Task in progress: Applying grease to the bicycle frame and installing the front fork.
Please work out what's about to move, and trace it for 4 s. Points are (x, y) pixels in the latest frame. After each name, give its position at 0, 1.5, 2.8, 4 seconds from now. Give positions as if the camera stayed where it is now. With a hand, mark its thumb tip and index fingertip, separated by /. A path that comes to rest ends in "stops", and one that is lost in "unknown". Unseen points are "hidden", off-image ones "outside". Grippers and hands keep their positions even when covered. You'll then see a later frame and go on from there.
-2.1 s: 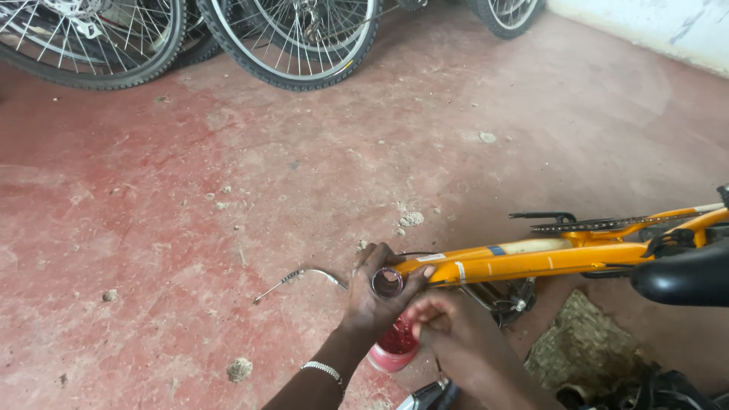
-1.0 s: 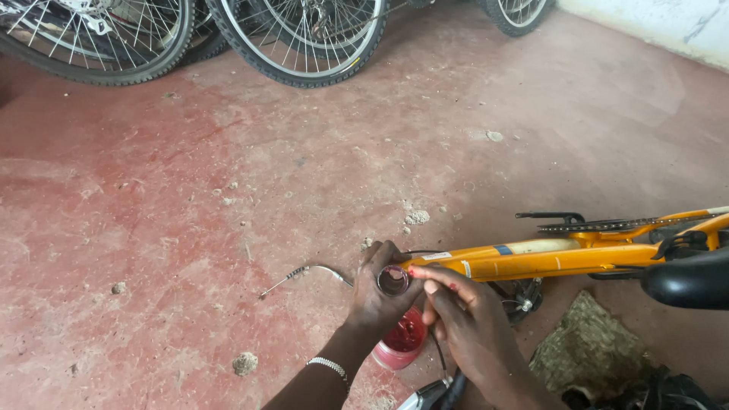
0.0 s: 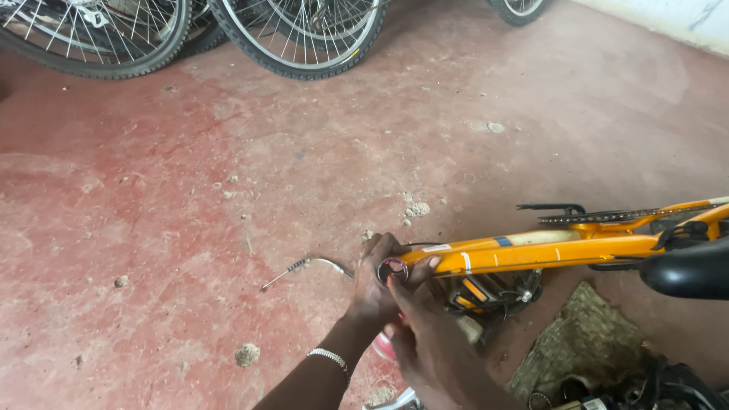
left hand: (436, 267)/(403, 264) (435, 271)/(404, 265) (435, 272)/(403, 266) (414, 275)/(405, 261)
right hand: (398, 333)/(391, 281) (347, 327)/(376, 273) (429, 302)/(405, 290) (361, 269)/(419, 209)

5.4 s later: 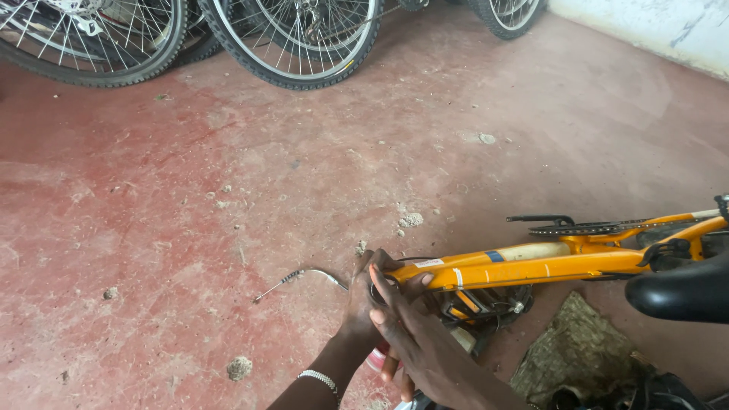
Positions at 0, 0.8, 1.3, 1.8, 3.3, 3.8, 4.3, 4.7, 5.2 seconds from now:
orange bicycle frame: (556, 263) (556, 261) (572, 268) (593, 289) (586, 283) stops
metal bearing ring: hidden hidden hidden hidden hidden (517, 403) (511, 390) (506, 379) (500, 365)
left hand: (429, 283)/(401, 278) (425, 295)/(400, 266) (421, 303)/(401, 266) (420, 299)/(432, 261) outside outside outside/(481, 401) outside/(481, 400) (490, 384)/(486, 365)
right hand: (381, 318)/(376, 273) (454, 328)/(486, 269) (539, 383)/(530, 359) (551, 405)/(541, 382) (514, 401)/(532, 362) (524, 406)/(524, 368) (513, 404)/(512, 360) (515, 394)/(524, 359) (522, 375)/(508, 338)

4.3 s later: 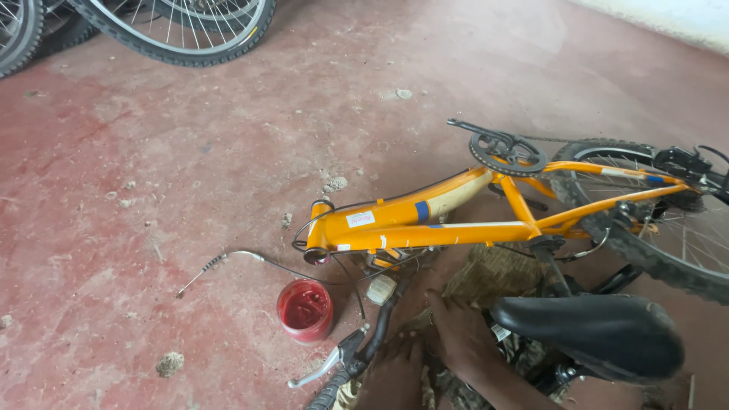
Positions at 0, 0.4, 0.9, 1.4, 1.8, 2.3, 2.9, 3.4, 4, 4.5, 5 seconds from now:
red grease jar: (305, 311) (305, 311) (305, 311) (305, 311) (305, 311) (305, 311) (305, 311) (305, 311) (298, 313) (268, 291) (277, 289)
metal bearing ring: (432, 320) (425, 312) (415, 300) (360, 280) (315, 263) (313, 256) (312, 259) (314, 256) (309, 254) stops
left hand: (417, 370)/(415, 337) (416, 368)/(417, 338) (406, 317)/(402, 302) (321, 278)/(325, 261) (303, 273)/(302, 260) (303, 263)/(300, 257) (301, 266)/(299, 252) (303, 262)/(305, 251) (275, 282)/(288, 309) (251, 280)/(265, 288) (264, 280)/(277, 284)
right hand: (437, 332)/(432, 295) (438, 324)/(443, 292) (430, 302)/(418, 274) (346, 286)/(351, 253) (326, 273)/(338, 237) (326, 269)/(331, 235) (325, 269)/(328, 235) (325, 268)/(333, 234) (298, 344)/(293, 301) (318, 337)/(300, 304) (304, 344)/(303, 322)

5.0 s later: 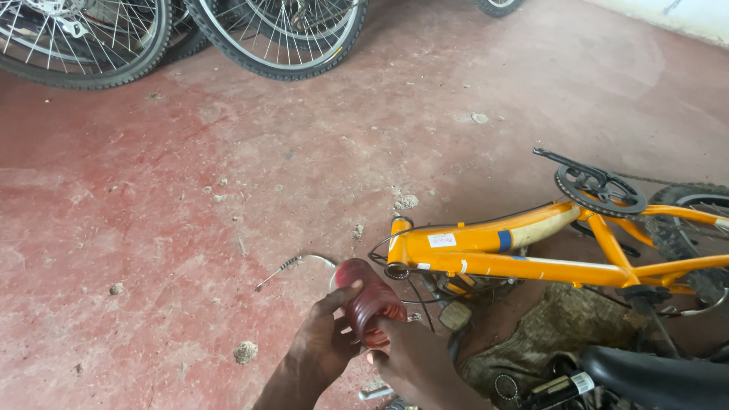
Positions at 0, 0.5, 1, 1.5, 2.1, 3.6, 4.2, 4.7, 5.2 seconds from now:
red grease jar: (367, 301) (335, 298) (336, 300) stops
left hand: (352, 290)/(357, 293) (309, 289)/(350, 310) (306, 295)/(348, 308) (305, 294)/(345, 307) (305, 295)/(347, 302) (303, 295)/(352, 312) stops
right hand: (380, 358)/(378, 335) (406, 322)/(403, 276) (385, 313)/(385, 278) (390, 305)/(394, 271) (406, 288)/(400, 268) (409, 311)/(404, 266) (427, 293)/(411, 280) (420, 291)/(410, 282) (409, 286)/(394, 279)

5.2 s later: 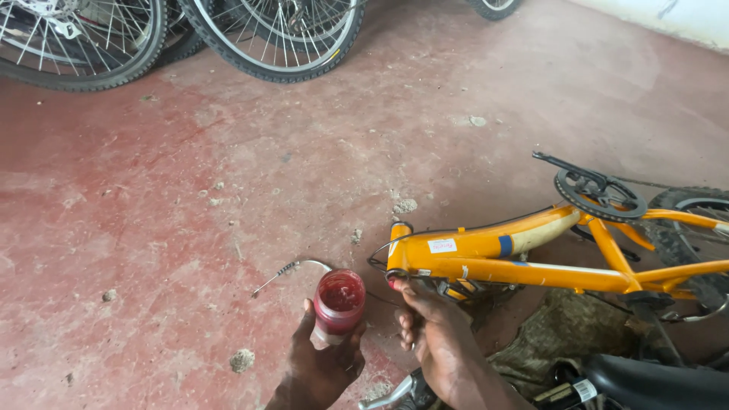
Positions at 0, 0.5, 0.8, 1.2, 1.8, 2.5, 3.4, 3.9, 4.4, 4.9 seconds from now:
red grease jar: (339, 306) (341, 307) (338, 306) (339, 306) (339, 307) (342, 307) (341, 308) (356, 315) (359, 317) (353, 310)
left hand: (303, 303)/(351, 319) (303, 302)/(353, 321) (303, 302)/(351, 320) (302, 302)/(352, 320) (301, 304)/(351, 322) (309, 306)/(353, 324) (308, 306)/(351, 324) (327, 310)/(357, 324) (332, 310)/(365, 323) (322, 314)/(355, 326)
right hand: (408, 294)/(392, 286) (419, 326)/(402, 277) (417, 329)/(393, 276) (439, 321)/(403, 280) (433, 327)/(388, 292) (443, 314)/(397, 277) (434, 316)/(391, 273) (441, 310)/(401, 270) (439, 327)/(397, 288) (477, 354)/(477, 318)

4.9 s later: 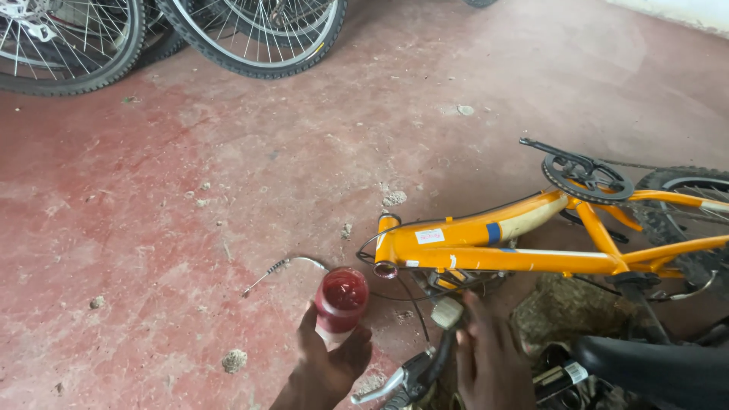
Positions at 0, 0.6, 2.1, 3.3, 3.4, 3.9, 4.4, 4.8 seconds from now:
red grease jar: (341, 304) (326, 307) (326, 307) (326, 307) (326, 307) (326, 307) (326, 298) (323, 277)
left hand: (309, 309)/(343, 320) (482, 367)/(481, 365) (395, 255)/(372, 247) (393, 261)/(373, 251) (391, 260)/(373, 252) (293, 286)/(303, 317) (303, 272)/(322, 277) (316, 256)/(327, 274)
right hand: (462, 339)/(461, 304) (492, 384)/(502, 347) (391, 197)/(385, 201) (397, 190)/(398, 183) (394, 198)/(392, 198) (384, 223)/(385, 188) (373, 307)/(348, 290) (366, 314)/(355, 285)

